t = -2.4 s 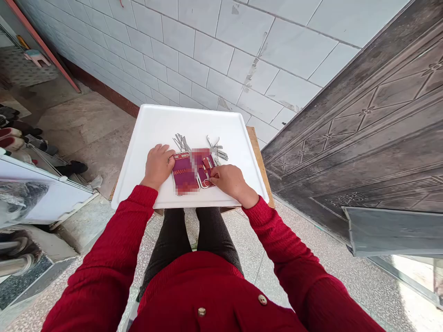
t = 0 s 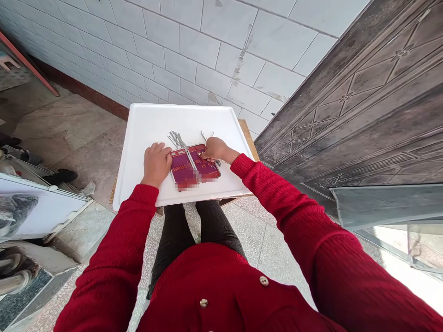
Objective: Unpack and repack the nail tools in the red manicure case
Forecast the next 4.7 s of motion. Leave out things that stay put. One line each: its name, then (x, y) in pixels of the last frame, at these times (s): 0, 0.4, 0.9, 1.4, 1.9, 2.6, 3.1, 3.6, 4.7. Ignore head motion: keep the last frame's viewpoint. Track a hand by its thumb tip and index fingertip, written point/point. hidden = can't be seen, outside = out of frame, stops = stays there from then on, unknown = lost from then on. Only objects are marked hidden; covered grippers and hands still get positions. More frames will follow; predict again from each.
small steel nail clipper: (203, 155) (202, 151) (218, 141) (217, 144) (217, 144) (217, 144) hidden hidden hidden
left hand: (168, 154)/(174, 153) (168, 155)/(173, 153) (167, 154)/(172, 153) (166, 156)/(173, 155) (167, 159)/(175, 157) (170, 169)/(170, 162) (174, 182)/(172, 171) stops
right hand: (202, 158)/(207, 160) (201, 152)/(204, 153) (220, 138)/(221, 142) (214, 169)/(209, 169) (216, 176)/(211, 178) (215, 176)/(211, 177) (207, 168)/(200, 169) (180, 147)/(177, 149) (188, 144)/(185, 146)

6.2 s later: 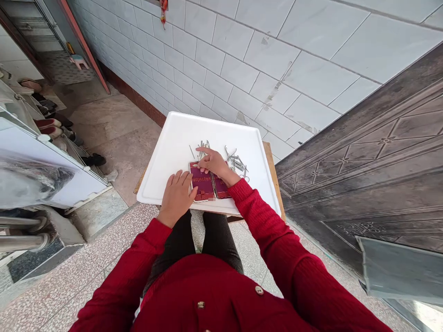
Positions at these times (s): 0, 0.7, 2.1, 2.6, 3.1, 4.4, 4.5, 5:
slim steel manicure tool: (196, 163) (192, 169) stops
right hand: (199, 166)/(194, 153) (194, 169)/(189, 160) (197, 166)/(189, 165) (197, 169)/(190, 169) (196, 169)/(190, 170) (208, 151)/(203, 151) stops

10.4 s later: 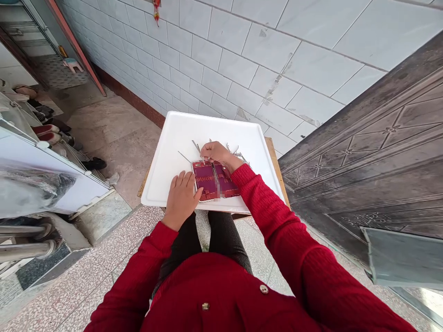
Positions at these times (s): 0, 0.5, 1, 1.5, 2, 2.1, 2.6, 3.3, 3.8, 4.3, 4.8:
steel cuticle pusher: (203, 158) (200, 168) (199, 169) (198, 169) (198, 173) stops
left hand: (200, 187)/(195, 175) (201, 187)/(196, 174) (195, 180)/(181, 166) (195, 180)/(183, 167) (193, 179)/(183, 167) (192, 180)/(182, 167) (185, 175)/(175, 164) (190, 179)/(184, 168) stops
right hand: (200, 155)/(203, 156) (195, 166)/(193, 154) (198, 167)/(193, 157) (197, 163)/(194, 158) (197, 165)/(195, 166) (197, 166)/(195, 167) (199, 164)/(198, 166) (215, 152)/(212, 154) (217, 153)/(214, 156) (219, 154)/(215, 157) (215, 153)/(211, 156)

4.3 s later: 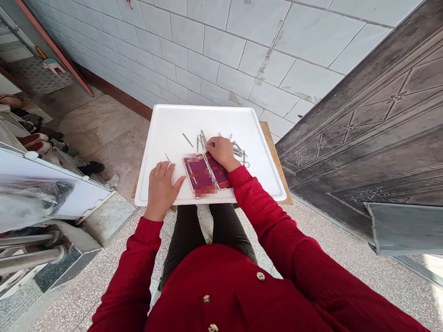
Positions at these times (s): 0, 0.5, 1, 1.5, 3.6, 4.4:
slim steel manicure tool: hidden hidden (198, 142) (197, 143) (189, 134) (197, 159)
right hand: (211, 147)/(207, 149) (207, 146)/(203, 149) (201, 145)/(200, 143) (199, 147)/(196, 145) (192, 141)/(193, 140) (192, 159)/(196, 157)

